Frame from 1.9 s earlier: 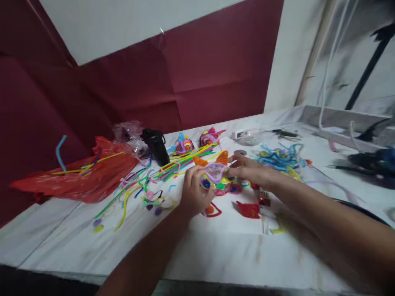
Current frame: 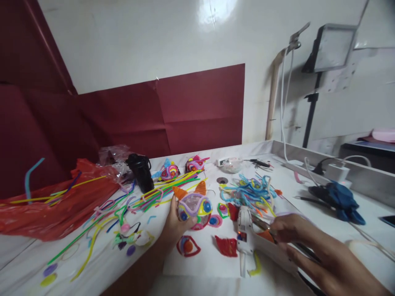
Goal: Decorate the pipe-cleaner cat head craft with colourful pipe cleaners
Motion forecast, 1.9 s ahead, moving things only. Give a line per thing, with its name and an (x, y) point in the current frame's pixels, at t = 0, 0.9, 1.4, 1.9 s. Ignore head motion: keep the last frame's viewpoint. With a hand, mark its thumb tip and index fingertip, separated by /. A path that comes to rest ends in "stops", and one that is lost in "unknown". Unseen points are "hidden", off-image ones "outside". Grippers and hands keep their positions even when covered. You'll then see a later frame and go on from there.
right hand: (281, 242)/(271, 238) (248, 249)/(247, 246) (255, 257)/(255, 259) (275, 270)/(262, 254)

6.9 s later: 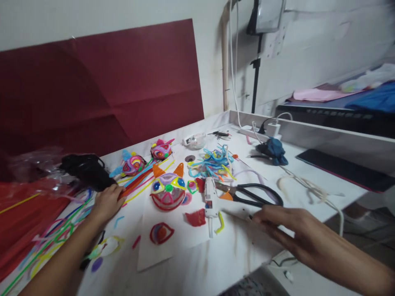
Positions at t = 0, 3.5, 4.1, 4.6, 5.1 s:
pink pipe cleaner: hidden hidden outside (136, 208) (161, 267)
bunch of long colourful pipe cleaners: (133, 185) (118, 200) stops
left hand: (123, 196)/(124, 192) outside outside (132, 195)/(141, 196) (157, 230)/(165, 237)

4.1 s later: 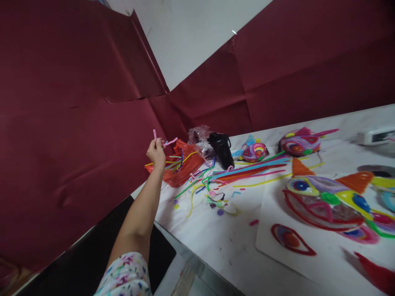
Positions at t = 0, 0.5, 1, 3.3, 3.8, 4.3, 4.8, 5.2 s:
pipe-cleaner cat head with orange ears: (329, 200) (329, 200) (329, 200) (324, 199) (320, 210) (324, 220) stops
pink pipe cleaner: (164, 143) (297, 186) (318, 266) outside (340, 201) (328, 204) (323, 204) (325, 204)
left hand: (159, 140)/(163, 140) (305, 171)/(301, 177) (330, 227)/(326, 241) (336, 227)/(282, 163) (326, 245)/(277, 173) (300, 195)/(285, 170) (295, 201)/(288, 186) (289, 199)/(297, 201)

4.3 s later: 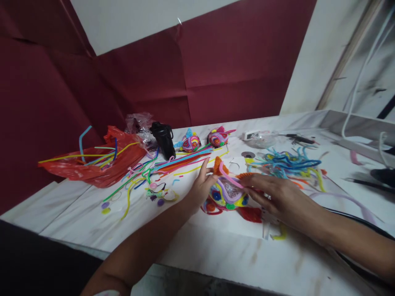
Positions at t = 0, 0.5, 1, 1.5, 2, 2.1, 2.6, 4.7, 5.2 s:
pink pipe cleaner: (230, 178) (228, 179) (229, 179) (232, 181) (232, 189) (231, 189) (233, 186) (222, 190) (220, 185)
left hand: (217, 175)/(210, 159) (214, 181)/(211, 170) (211, 180)/(215, 180) (213, 185)/(216, 181) (214, 186)/(217, 182) (214, 186)/(217, 182) (216, 187)/(217, 183) (218, 187)/(219, 183) (218, 188)/(216, 183)
right hand: (247, 189)/(237, 189) (245, 189)/(236, 189) (247, 189)/(237, 189) (257, 191)/(246, 194) (255, 198)/(242, 195) (256, 198)/(242, 195) (259, 190)/(241, 191) (235, 190)/(230, 196) (233, 187)/(230, 191)

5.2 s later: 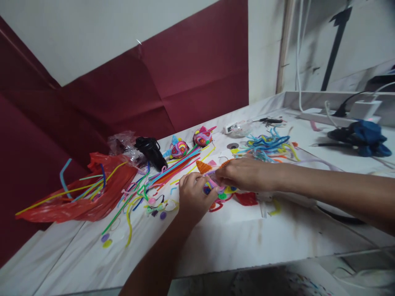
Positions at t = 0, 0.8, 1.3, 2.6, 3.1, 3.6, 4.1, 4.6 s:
left hand: (213, 186)/(210, 181) (214, 184)/(209, 182) (211, 185)/(207, 183) (209, 183)/(207, 182) (208, 187)/(206, 184) (203, 181)/(206, 183) (202, 182)/(206, 180) (203, 183)/(203, 175)
right hand: (225, 180)/(224, 185) (227, 170)/(226, 177) (226, 168)/(227, 169) (218, 175)/(234, 174) (228, 175)/(230, 179) (227, 174)/(229, 178) (228, 172)/(227, 173) (229, 172)/(226, 175)

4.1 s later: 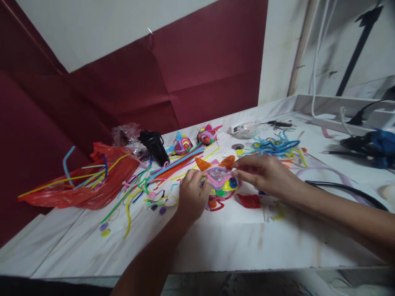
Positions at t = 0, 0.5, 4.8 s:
pink pipe cleaner: (218, 184) (220, 185) (255, 240)
left hand: (205, 179)/(209, 178) (206, 181)/(206, 173) (217, 186)/(212, 170)

